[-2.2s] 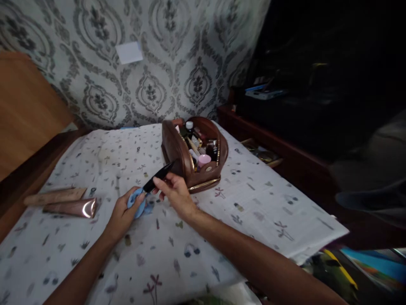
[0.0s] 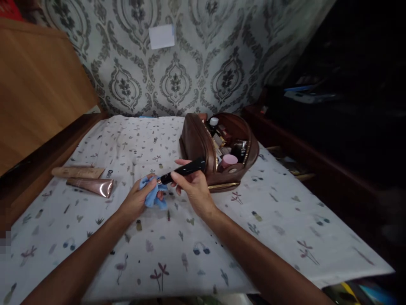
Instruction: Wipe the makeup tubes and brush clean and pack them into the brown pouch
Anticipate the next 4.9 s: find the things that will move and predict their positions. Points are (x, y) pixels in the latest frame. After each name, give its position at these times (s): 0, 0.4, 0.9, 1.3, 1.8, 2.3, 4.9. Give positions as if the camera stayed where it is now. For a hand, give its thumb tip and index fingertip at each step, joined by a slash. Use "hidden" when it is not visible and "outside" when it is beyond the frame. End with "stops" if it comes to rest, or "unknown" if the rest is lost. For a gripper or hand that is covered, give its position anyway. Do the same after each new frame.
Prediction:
black makeup tube: (181, 171) (178, 170) (178, 170) (153, 179) (150, 173) (144, 180) (228, 135)
blue wiping cloth: (152, 193) (156, 194) (152, 189) (144, 188) (143, 188) (134, 183) hidden
left hand: (158, 177)/(157, 186) (164, 183)/(161, 190) (160, 179)/(159, 181) (154, 174)/(153, 173) (150, 173)/(153, 171) (141, 166)/(141, 163) unknown
right hand: (171, 173)/(175, 166) (171, 173)/(174, 174) (163, 180)/(167, 182) (153, 205)/(160, 199) (150, 197)/(161, 199) (152, 202)/(160, 202) (228, 109)/(229, 109)

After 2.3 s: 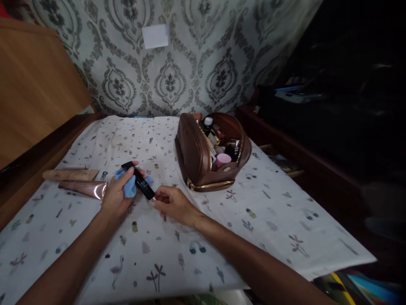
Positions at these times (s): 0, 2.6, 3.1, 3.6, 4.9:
black makeup tube: (139, 180) (222, 135) (216, 143) (216, 151) (214, 141)
right hand: (148, 203)/(156, 203) (221, 109)/(222, 109) (212, 122)/(210, 122) (211, 128)/(208, 129) (154, 196)/(154, 201)

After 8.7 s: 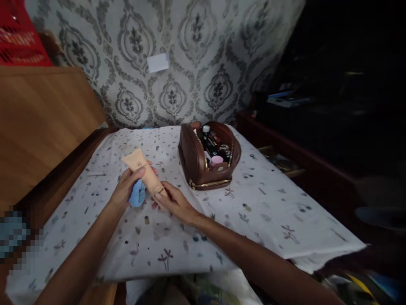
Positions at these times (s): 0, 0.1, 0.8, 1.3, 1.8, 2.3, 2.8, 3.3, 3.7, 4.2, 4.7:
blue wiping cloth: (138, 193) (141, 193) (142, 181) (138, 182) (152, 200) (135, 201) (139, 202) (153, 195) (139, 179) (139, 186) (131, 183)
shiny rose-gold tube: (155, 193) (154, 195) (150, 197) (151, 195) (158, 198) (151, 194) (145, 195) (150, 193) (149, 184) (145, 186) (139, 186)
beige makeup tube: (143, 170) (150, 172) (153, 176) (140, 177) stops
left hand: (146, 168)/(150, 164) (150, 169)/(153, 166) (149, 166)/(144, 168) (140, 167)/(131, 159) (153, 186)/(156, 180) (133, 192)/(134, 185) (140, 207)/(143, 195) (148, 195)/(156, 184) (137, 172)/(143, 169) (136, 176)/(138, 174) (127, 175)/(132, 170)
right hand: (155, 195)/(153, 191) (157, 194)/(155, 192) (154, 207)/(155, 199) (161, 202)/(159, 190) (161, 203)/(160, 196) (161, 200)/(161, 193) (156, 198)/(160, 197) (156, 197)/(160, 192) (161, 187)/(166, 181) (161, 181)/(166, 179) (159, 191)/(160, 182)

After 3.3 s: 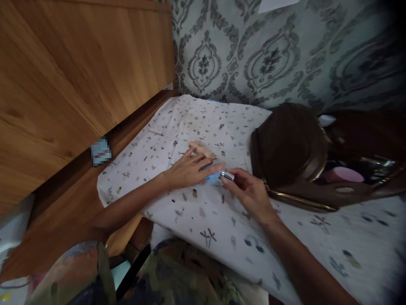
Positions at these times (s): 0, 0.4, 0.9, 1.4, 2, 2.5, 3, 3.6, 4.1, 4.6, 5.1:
blue wiping cloth: (213, 175) (200, 152) (196, 159) (198, 154) (193, 161) (189, 160) (190, 157) (186, 157) (185, 156) (187, 156) (189, 152)
shiny rose-gold tube: (224, 174) (224, 164) (218, 165) (218, 165) (216, 165) (214, 166) (212, 165) (205, 165) stops
left hand: (205, 172)/(219, 166) (202, 144)/(206, 143) (197, 148)/(200, 147) (197, 143)/(204, 139) (200, 145)/(195, 157) (200, 138)/(194, 153) (198, 141)/(189, 154) (201, 143)/(189, 152) (198, 141)/(188, 152) (200, 142)/(189, 153) (197, 140)/(191, 149)
right hand: (221, 179)/(222, 175) (229, 172)/(233, 167) (234, 165)/(234, 165) (226, 176)/(228, 165) (227, 174)/(232, 165) (236, 168)/(235, 169) (234, 171)/(232, 173) (228, 176)/(237, 157) (227, 177)/(231, 164) (226, 175)/(230, 170) (230, 170)/(231, 182)

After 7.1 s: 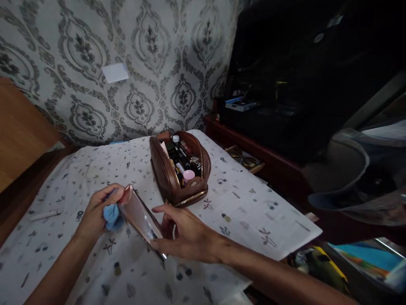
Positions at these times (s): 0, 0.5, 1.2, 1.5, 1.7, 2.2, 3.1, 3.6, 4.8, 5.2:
blue wiping cloth: (112, 216) (117, 214) (152, 197) (153, 209) (154, 216) (157, 211) (59, 235) (51, 254) hidden (62, 245)
shiny rose-gold tube: (141, 219) (174, 152) (179, 143) (175, 144) (173, 150) (173, 156) hidden hidden hidden hidden
beige makeup tube: (110, 208) (110, 208) (110, 208) (110, 208) (110, 208) (110, 208) (110, 208) (112, 212) (125, 202) (124, 204)
slim white makeup pen: (45, 215) (45, 215) (45, 215) (45, 215) (45, 215) (45, 215) (45, 215) (45, 215) (53, 212) (71, 231)
left hand: (127, 188)/(124, 197) (125, 189)/(128, 196) (157, 190)/(169, 174) (160, 194)/(169, 174) (161, 195)/(169, 174) (162, 197)/(169, 175) (59, 238)/(66, 226) (45, 251)/(58, 239) (52, 222)/(55, 215) (71, 231)/(69, 230)
right hand: (152, 249)/(149, 219) (174, 173)/(175, 158) (181, 156)/(182, 141) (176, 154)/(173, 144) (175, 157)/(175, 150) (181, 157)/(177, 160) (142, 215)/(155, 220) (127, 221)/(125, 211) (143, 211)/(137, 201) (141, 214)/(134, 205)

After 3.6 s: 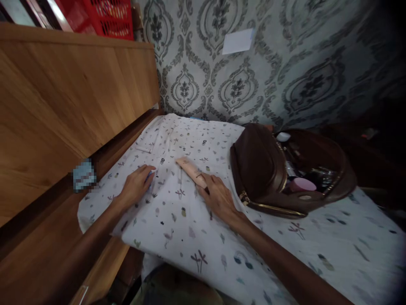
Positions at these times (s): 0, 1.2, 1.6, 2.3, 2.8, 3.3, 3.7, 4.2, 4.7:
blue wiping cloth: (151, 175) hidden (152, 173) hidden hidden hidden (204, 199) (201, 193) (185, 180)
beige makeup tube: (192, 172) (202, 171) (202, 171) (198, 171) stops
slim white makeup pen: (144, 151) (149, 149) (157, 168) (188, 193) (177, 200) (180, 198) (191, 197) (205, 195) (205, 187)
left hand: (151, 171)/(154, 168) (149, 155)/(150, 152) (159, 168)/(156, 167) (180, 197)/(180, 196) (133, 159)/(136, 159) (157, 155)/(161, 155) (207, 185)/(210, 176) (202, 199)/(202, 185) (196, 180)/(194, 173)
right hand: (200, 186)/(199, 177) (216, 187)/(212, 176) (214, 188)/(210, 177) (196, 202)/(192, 189) (190, 206)/(180, 202) (190, 204)/(185, 200) (203, 201)/(201, 202) (204, 195)/(203, 193) (214, 188)/(210, 189)

